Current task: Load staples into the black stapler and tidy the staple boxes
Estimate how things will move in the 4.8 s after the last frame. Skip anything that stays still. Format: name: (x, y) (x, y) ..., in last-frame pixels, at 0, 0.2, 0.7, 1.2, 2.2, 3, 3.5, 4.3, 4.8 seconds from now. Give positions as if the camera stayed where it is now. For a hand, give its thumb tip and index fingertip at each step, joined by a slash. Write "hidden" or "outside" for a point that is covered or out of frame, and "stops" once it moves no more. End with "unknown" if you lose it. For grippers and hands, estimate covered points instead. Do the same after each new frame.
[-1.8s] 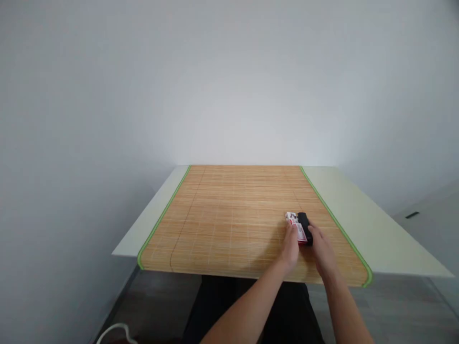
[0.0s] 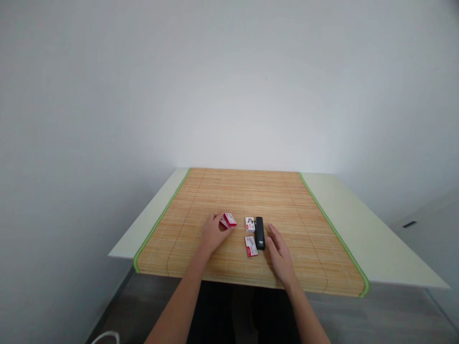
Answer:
black stapler: (260, 232) (260, 232) (260, 232) (260, 233) (260, 232) (247, 225) (245, 223) (259, 225) (259, 225)
red and white staple box: (229, 220) (229, 220) (228, 221) (224, 214) hidden (220, 213) stops
red and white staple box: (224, 223) (221, 222) (220, 235) hidden hidden (206, 233) stops
white staple box with black print: (250, 224) (250, 224) (250, 224) (250, 224) (234, 209) stops
left hand: (233, 227)/(227, 214) (226, 225)/(221, 214) (229, 235)/(217, 230) (225, 221)/(224, 210) (235, 217)/(235, 207) (237, 231)/(238, 221) unknown
right hand: (269, 240)/(270, 227) (270, 240)/(271, 227) (270, 240)/(270, 227) (265, 241)/(267, 228) (261, 240)/(263, 230) (255, 230)/(247, 222) (247, 222)/(245, 217) (284, 226)/(283, 216) (266, 246)/(254, 231)

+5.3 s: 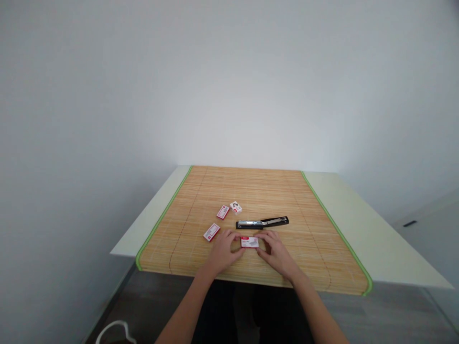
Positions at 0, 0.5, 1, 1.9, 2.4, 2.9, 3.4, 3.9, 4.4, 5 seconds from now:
left hand: (243, 249)/(244, 240) (243, 249)/(243, 239) (243, 250)/(241, 241) (240, 227)/(239, 219) (240, 227)/(240, 222) (240, 227)/(240, 222) (240, 227)/(240, 222) (240, 227)/(240, 222) (240, 228)/(240, 223) (237, 253)/(235, 242)
right hand: (260, 248)/(255, 237) (259, 249)/(258, 244) (259, 249)/(257, 239) (253, 225)/(250, 225) (248, 221)/(247, 227) (248, 219)/(248, 224) (248, 243)/(249, 248) (243, 246)/(243, 250) (242, 248)/(242, 245) (264, 250)/(261, 241)

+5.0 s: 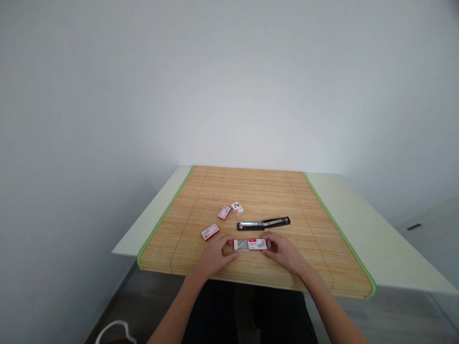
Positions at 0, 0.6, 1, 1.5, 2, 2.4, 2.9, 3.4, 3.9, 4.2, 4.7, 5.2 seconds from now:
black stapler: (263, 225) (263, 225) (263, 225) (263, 225) (252, 227) (255, 228) stops
red and white staple box with sliding tray: (252, 245) (254, 246) (253, 245) (253, 245) (253, 245) (253, 245) (253, 245) (253, 245) (253, 245) (253, 245) (232, 233) (195, 211)
red and white staple box: (210, 232) (210, 232) (210, 232) (210, 232) (210, 232) (210, 232) (205, 227) (195, 223) (187, 219) (183, 218) stops
white staple box with black print: (237, 207) (237, 207) (237, 207) (237, 207) (237, 207) (237, 207) (238, 206) (225, 214) (194, 200) stops
left hand: (237, 254)/(236, 243) (247, 251)/(247, 242) (242, 237)/(240, 234) (243, 232)/(242, 223) (247, 235)/(244, 227) (246, 235)/(245, 225) (239, 217)/(243, 207) (226, 224)/(231, 212) (197, 207)/(198, 198) (214, 214)/(213, 203) (233, 237)/(238, 232) (216, 219)/(216, 217)
right hand: (265, 251)/(261, 242) (260, 252)/(258, 247) (274, 237)/(274, 227) (285, 224)/(283, 215) (251, 231)/(248, 224) (258, 233)/(255, 224) (265, 237)/(264, 229) (265, 236)/(264, 228) (265, 237)/(264, 228) (265, 236)/(264, 228) (265, 236)/(264, 228) (264, 237)/(265, 231)

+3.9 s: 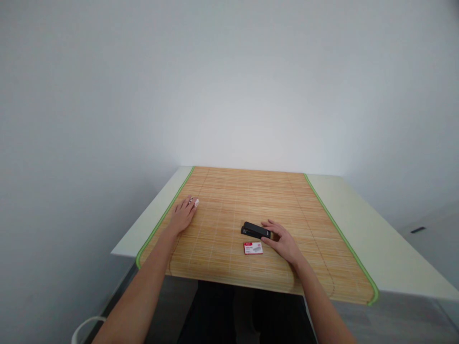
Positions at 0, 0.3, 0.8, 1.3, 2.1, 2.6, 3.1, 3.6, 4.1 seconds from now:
black stapler: (257, 231) (257, 231) (257, 230) (256, 231) (230, 218) (202, 212) (200, 213) (211, 215) (212, 216)
red and white staple box with sliding tray: (253, 248) (253, 248) (231, 235) (194, 213) stops
left hand: (197, 208)/(198, 199) (213, 215)/(213, 205) (232, 239)/(237, 234) (215, 221)/(216, 218) (229, 228)/(226, 217) (203, 221)/(198, 210) (202, 221)/(197, 211) (213, 223)/(211, 216) unknown
right hand: (265, 239)/(263, 230) (265, 239)/(264, 230) (265, 238)/(263, 230) (264, 239)/(265, 234) (256, 247)/(251, 236) stops

